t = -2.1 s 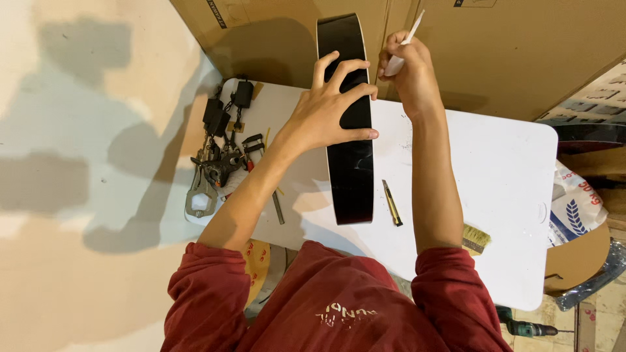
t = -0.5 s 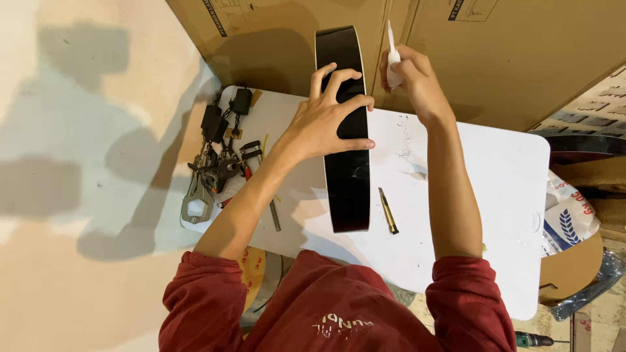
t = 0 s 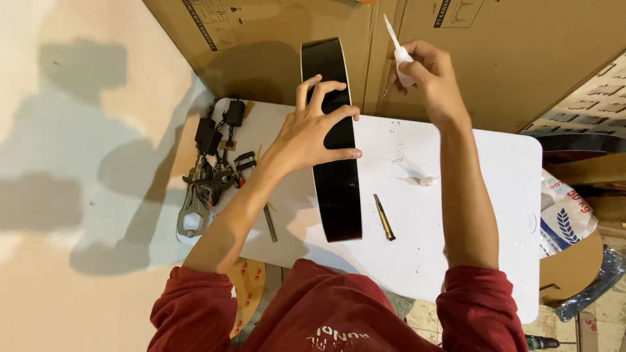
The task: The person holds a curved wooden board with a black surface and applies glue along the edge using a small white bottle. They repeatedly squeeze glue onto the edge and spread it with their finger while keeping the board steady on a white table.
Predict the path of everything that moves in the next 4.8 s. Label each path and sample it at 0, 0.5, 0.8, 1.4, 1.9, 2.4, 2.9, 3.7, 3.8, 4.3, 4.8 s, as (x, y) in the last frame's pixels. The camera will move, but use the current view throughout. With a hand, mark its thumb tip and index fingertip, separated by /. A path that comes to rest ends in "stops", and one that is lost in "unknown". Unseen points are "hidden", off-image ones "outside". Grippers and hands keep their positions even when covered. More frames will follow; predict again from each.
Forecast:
small white glue bottle: (404, 63) (360, 61) (361, 63) (362, 68) (360, 60) (359, 64) (372, 67) (357, 64) (357, 62) (370, 65) (357, 66)
right hand: (394, 63)/(392, 64) (348, 70)/(352, 65) (347, 72)/(353, 66) (357, 59)/(357, 63) (342, 70)/(351, 63) (342, 70)/(352, 64) (372, 66)/(364, 67) (344, 65)/(349, 60) (344, 65)/(348, 61) (358, 62)/(357, 65) (342, 63)/(343, 64)

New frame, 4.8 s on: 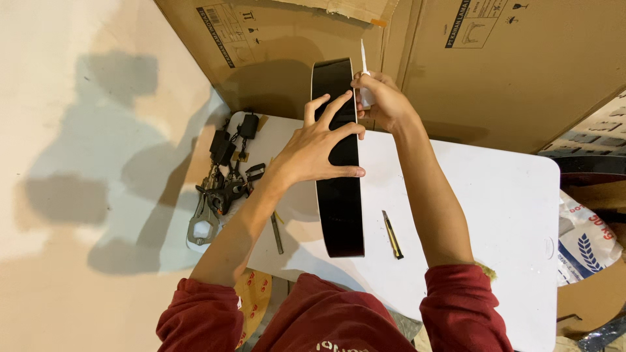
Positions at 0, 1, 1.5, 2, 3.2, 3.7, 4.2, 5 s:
small white glue bottle: (366, 85) (400, 77) (399, 76) (398, 76) (394, 75) (395, 74) (391, 79) (388, 76)
right hand: (351, 81)/(352, 82) (407, 86)/(414, 92) (405, 85)/(405, 91) (404, 84)/(405, 89) (401, 84)/(403, 91) stops

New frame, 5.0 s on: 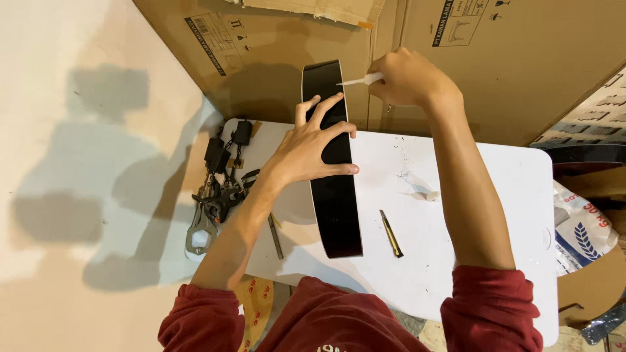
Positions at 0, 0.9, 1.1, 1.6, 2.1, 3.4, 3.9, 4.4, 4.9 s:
small white glue bottle: (375, 78) (389, 105) (395, 134) (372, 193) (370, 169) (374, 157) (371, 163) (370, 169) (366, 162)
left hand: (358, 173)/(351, 143) (356, 174)/(351, 138) (357, 177)/(355, 133) (345, 150)/(342, 105) (359, 193)/(345, 139) (349, 206)/(346, 138) (347, 203)/(346, 136) (345, 198)/(350, 151) (340, 176)/(340, 134)
right hand: (386, 84)/(391, 92) (381, 117)/(372, 105) (385, 140)/(378, 132) (360, 196)/(363, 191) (352, 178)/(361, 170) (356, 180)/(366, 160) (350, 179)/(364, 166) (348, 187)/(363, 166) (343, 181)/(357, 159)

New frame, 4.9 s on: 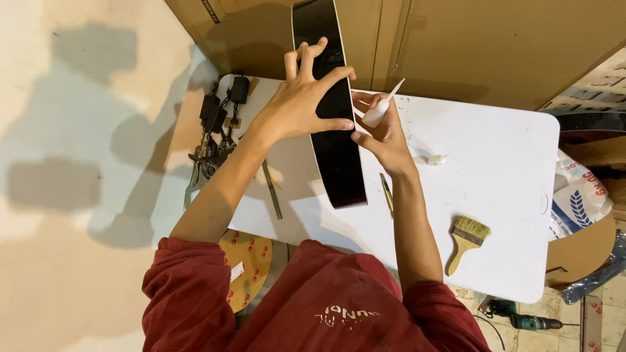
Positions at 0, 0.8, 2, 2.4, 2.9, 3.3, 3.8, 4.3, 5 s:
curved black board with pale edges: (329, 102) (342, 96) (338, 90) (332, 76) (345, 98) (330, 118) (335, 117) (343, 115) (343, 114)
small white glue bottle: (378, 111) (385, 100) (379, 86) (383, 83) (388, 127) (380, 136) (381, 106) (391, 101) (391, 106)
left hand: (349, 127)/(351, 80) (362, 96)/(365, 85) (355, 82)/(348, 62) (342, 52)/(344, 28) (328, 121)/(315, 89) (328, 132)/(300, 107) (329, 128)/(304, 100) (338, 129)/(311, 99) (351, 130)/(347, 96)
right hand: (352, 132)/(368, 108) (368, 123)/(377, 97) (361, 97)/(371, 87) (360, 97)/(376, 86) (372, 133)/(375, 127) (358, 144)/(370, 134) (365, 129)/(374, 108) (375, 133)/(378, 105) (377, 133)/(380, 108)

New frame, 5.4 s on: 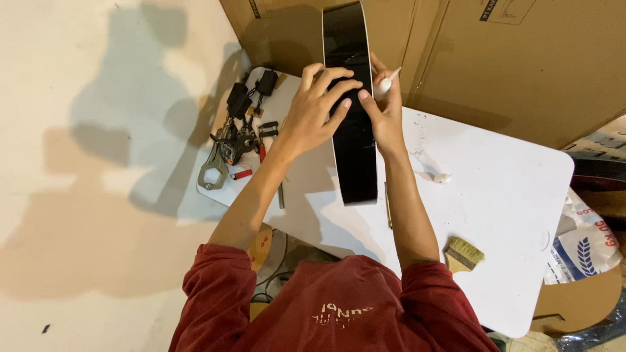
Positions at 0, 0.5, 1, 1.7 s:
left hand: (347, 100)/(359, 84) (355, 90)/(362, 77) (356, 92)/(367, 79) (356, 93)/(373, 70)

